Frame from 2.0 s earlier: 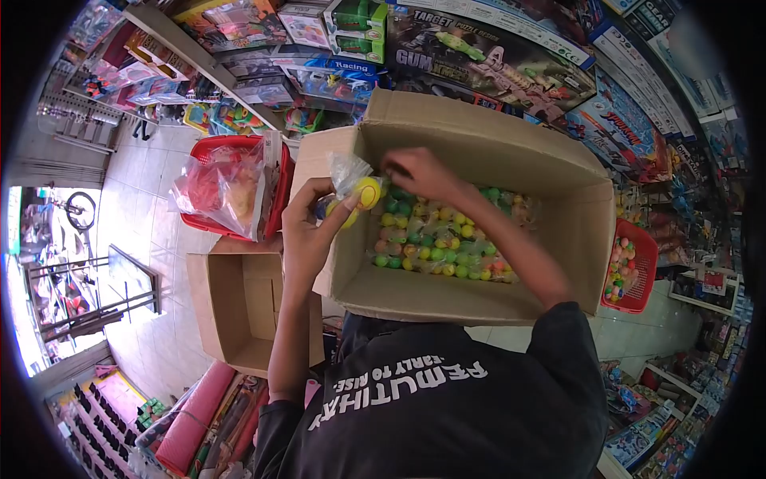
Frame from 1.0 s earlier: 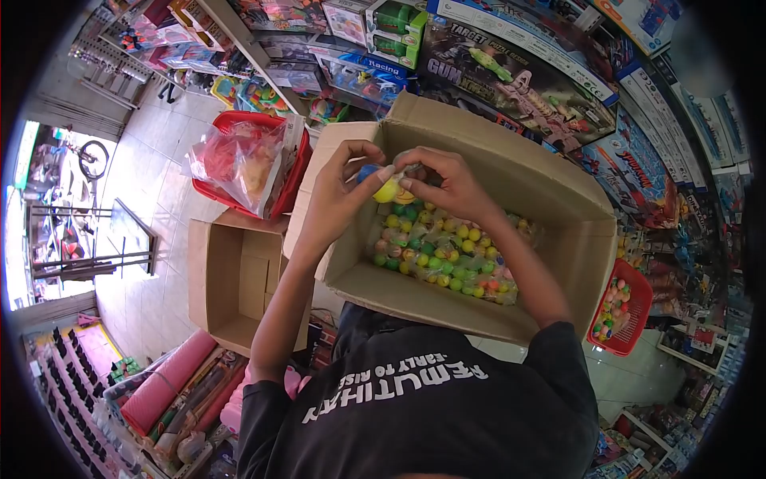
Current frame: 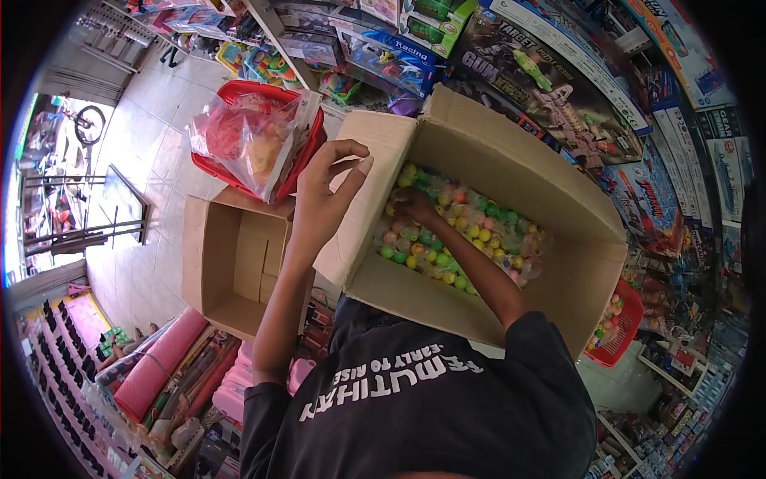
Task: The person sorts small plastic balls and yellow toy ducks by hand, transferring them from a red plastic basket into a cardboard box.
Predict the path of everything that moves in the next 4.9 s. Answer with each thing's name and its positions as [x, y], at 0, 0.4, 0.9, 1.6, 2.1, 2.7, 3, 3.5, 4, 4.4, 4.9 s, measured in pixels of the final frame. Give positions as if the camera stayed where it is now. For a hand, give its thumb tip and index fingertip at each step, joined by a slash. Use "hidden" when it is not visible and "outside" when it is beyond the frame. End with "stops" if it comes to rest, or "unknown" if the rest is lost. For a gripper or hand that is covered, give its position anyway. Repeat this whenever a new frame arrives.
left hand: [365, 165]/[363, 152] [365, 167]/[363, 156] [368, 184]/[366, 172] [359, 232]/[357, 219] [350, 292]/[350, 281] [386, 331]/[387, 325] [385, 317]/[380, 310] [450, 328]/[446, 322] [513, 356]/[513, 353] [595, 357]/[594, 354] [614, 322]/[615, 317]
right hand: [396, 205]/[397, 193] [398, 217]/[391, 203] [399, 210]/[396, 197] [398, 229]/[394, 199] [423, 277]/[418, 246] [434, 349]/[429, 351] [456, 347]/[452, 347] [485, 368]/[481, 367] [494, 382]/[489, 380] [565, 375]/[559, 372] [615, 327]/[611, 321]

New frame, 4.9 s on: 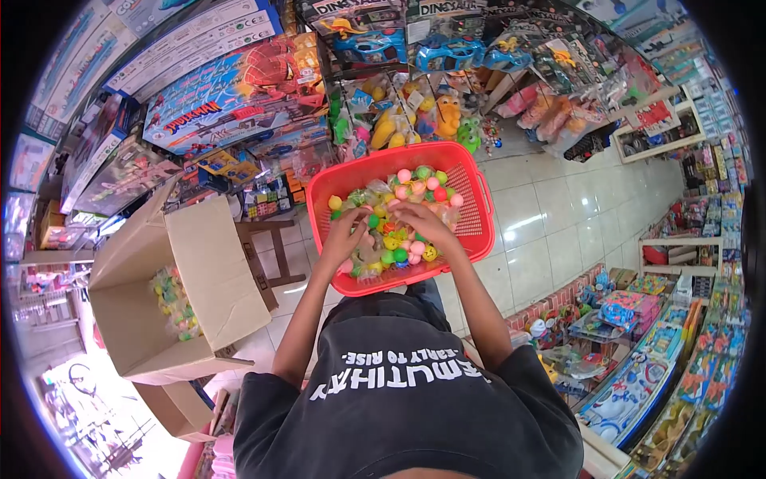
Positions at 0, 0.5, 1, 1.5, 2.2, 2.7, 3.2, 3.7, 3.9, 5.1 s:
bagged yellow ball toy: hidden hidden [367, 219] [364, 227] [357, 229] [364, 227] [366, 305] [298, 397] [261, 418] [126, 403]
bagged green ball toy with yellow string: hidden hidden hidden hidden [359, 197] [382, 217] [385, 300] [305, 386] [269, 403] [131, 380]
left hand: [367, 220]/[369, 212] [356, 214]/[360, 202] [370, 226]/[368, 203] [358, 223]/[358, 217] [348, 221]/[353, 218] [360, 224]/[359, 211] [381, 303]/[365, 293] [295, 399]/[290, 391] [255, 422]/[252, 412] [123, 410]/[122, 398]
right hand: [397, 217]/[389, 216] [387, 209]/[388, 200] [380, 213]/[377, 207] [361, 195]/[355, 188] [373, 191]/[369, 186] [394, 219]/[395, 212] [399, 306]/[399, 295] [313, 384]/[310, 372] [275, 401]/[271, 393] [129, 374]/[125, 372]

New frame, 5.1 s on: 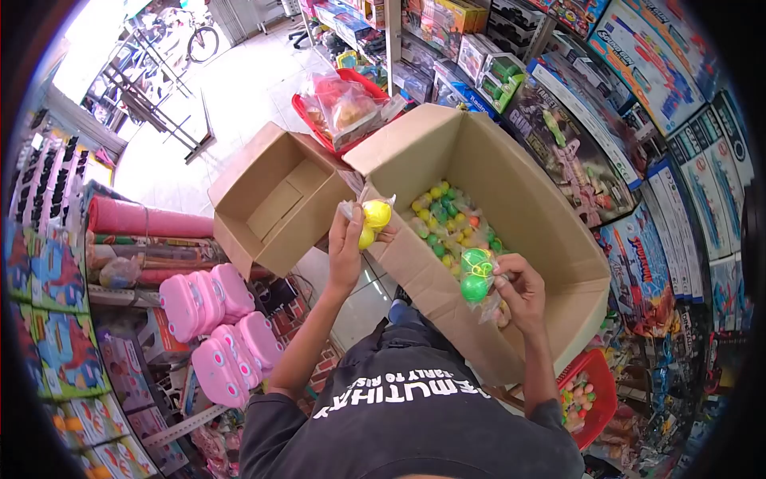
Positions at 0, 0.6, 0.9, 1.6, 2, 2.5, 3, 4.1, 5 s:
bagged yellow ball toy: [371, 222] [377, 147] [369, 138] [374, 136] [379, 139] [385, 143] [387, 142] [388, 139] [451, 158]
bagged green ball toy with yellow string: [476, 275] [439, 169] [410, 168] [401, 177] [400, 174] [402, 179] [400, 176] [409, 162] hidden
left hand: [352, 214]/[369, 206] [364, 138]/[375, 136] [358, 130]/[368, 127] [365, 126]/[374, 128] [370, 130]/[379, 131] [376, 135]/[383, 136] [378, 132]/[387, 134] [381, 131]/[388, 132] [453, 147]/[446, 142]
right hand: [496, 279]/[497, 270] [441, 220]/[444, 218] [416, 210]/[420, 207] [410, 216]/[416, 211] [396, 223]/[409, 204] [401, 223]/[407, 213] [401, 224]/[406, 214] [419, 235]/[418, 231] [476, 174]/[470, 156]

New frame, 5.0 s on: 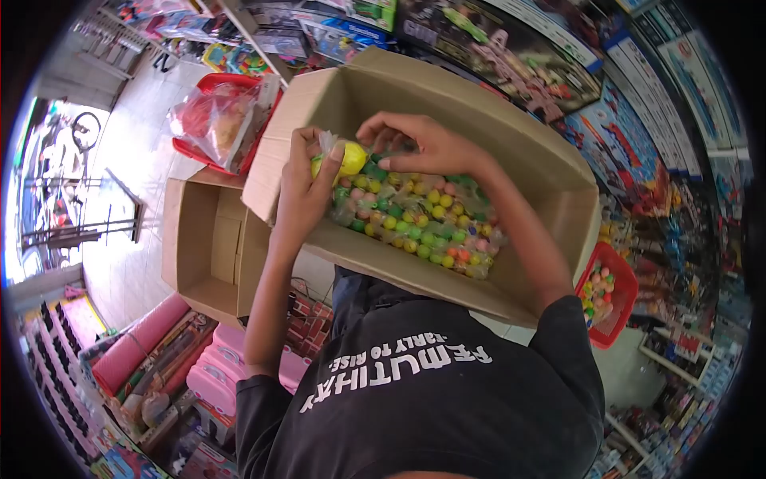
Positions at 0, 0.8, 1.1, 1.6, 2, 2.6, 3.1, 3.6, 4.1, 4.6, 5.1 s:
bagged yellow ball toy: [342, 159] [432, 179] [472, 226] [477, 261] [477, 260] [475, 261] [478, 272] [476, 274] [471, 269] [472, 264] [493, 277]
left hand: [336, 147]/[326, 139] [438, 180]/[429, 163] [456, 235]/[454, 219] [452, 274]/[463, 268] [448, 272]/[459, 269] [453, 269]/[467, 260] [461, 264]/[481, 260] [459, 267]/[478, 263] [458, 261]/[465, 255] [455, 264]/[472, 254] [459, 252]/[468, 240]
right hand: [384, 163]/[367, 138] [438, 182]/[435, 171] [479, 233]/[475, 220] [486, 271]/[486, 262] [481, 260]/[484, 260] [483, 266]/[485, 269] [490, 271]/[490, 276] [488, 274]/[489, 270] [471, 267]/[476, 273] [474, 268]/[483, 276] [495, 246]/[497, 233]

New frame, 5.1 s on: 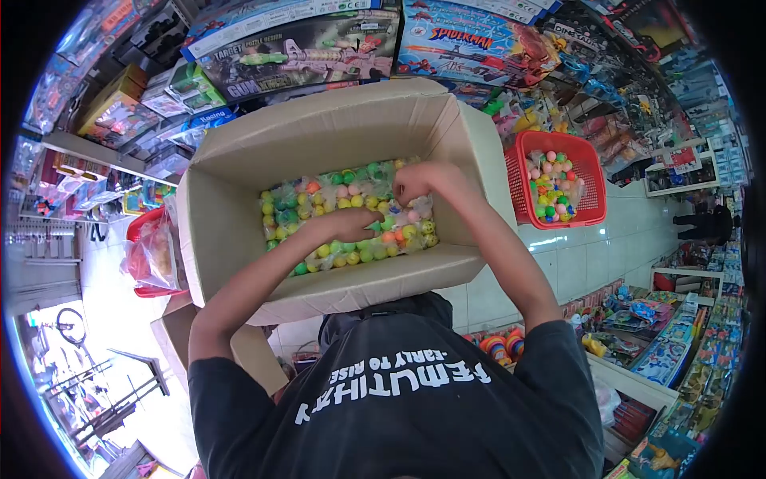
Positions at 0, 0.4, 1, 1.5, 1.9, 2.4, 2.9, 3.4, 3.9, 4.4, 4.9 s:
left hand: [374, 237]/[380, 221] [322, 303]/[336, 279] [360, 308]/[357, 309] [422, 295]/[416, 291] [489, 273]/[487, 270] [561, 207]/[560, 202] [547, 182]/[548, 174] [546, 180]/[550, 174] [556, 184]/[554, 168] [553, 171]/[539, 162] [545, 167]/[537, 163]
right hand: [403, 210]/[403, 198] [429, 317]/[415, 307] [446, 321]/[444, 320] [489, 309]/[486, 310] [510, 308]/[506, 309] [571, 248]/[565, 251] [539, 214]/[531, 206] [518, 220]/[513, 201] [558, 199]/[545, 194] [565, 177]/[552, 173] [567, 180]/[559, 169]

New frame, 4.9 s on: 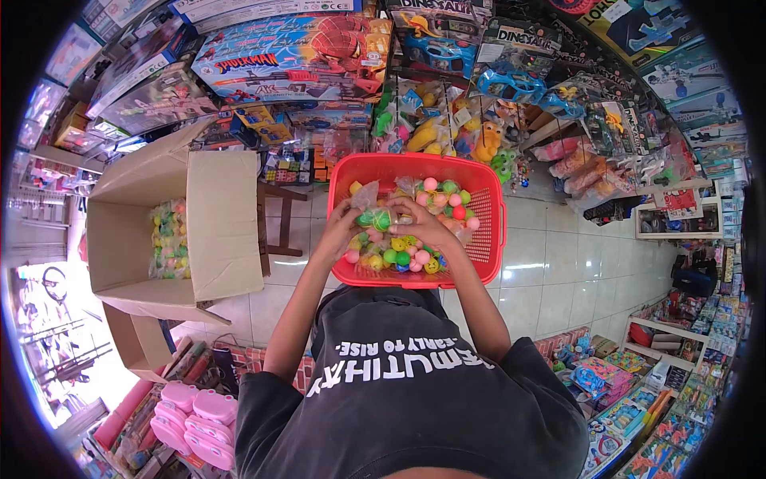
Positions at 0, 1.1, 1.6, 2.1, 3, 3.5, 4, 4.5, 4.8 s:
bagged green ball toy: [373, 218] [365, 207] [336, 207] [339, 210] [362, 237] [385, 271] [347, 325] [248, 361] [201, 368]
bagged green ball toy with blue band: hidden hidden [364, 221] [369, 231] [389, 254] [412, 292] [372, 343] [281, 363] [227, 369]
left hand: [360, 206]/[364, 199] [356, 207]/[362, 201] [324, 200]/[329, 196] [329, 204]/[334, 200] [351, 228]/[360, 222] [394, 279]/[394, 263] [355, 327]/[351, 319] [244, 365]/[252, 355] [198, 373]/[205, 362]
right hand: [393, 227]/[387, 209] [386, 194]/[385, 187] [364, 229]/[361, 213] [369, 242]/[367, 222] [403, 247]/[399, 236] [416, 292]/[429, 286] [371, 344]/[380, 330] [285, 360]/[282, 351] [232, 371]/[234, 363]

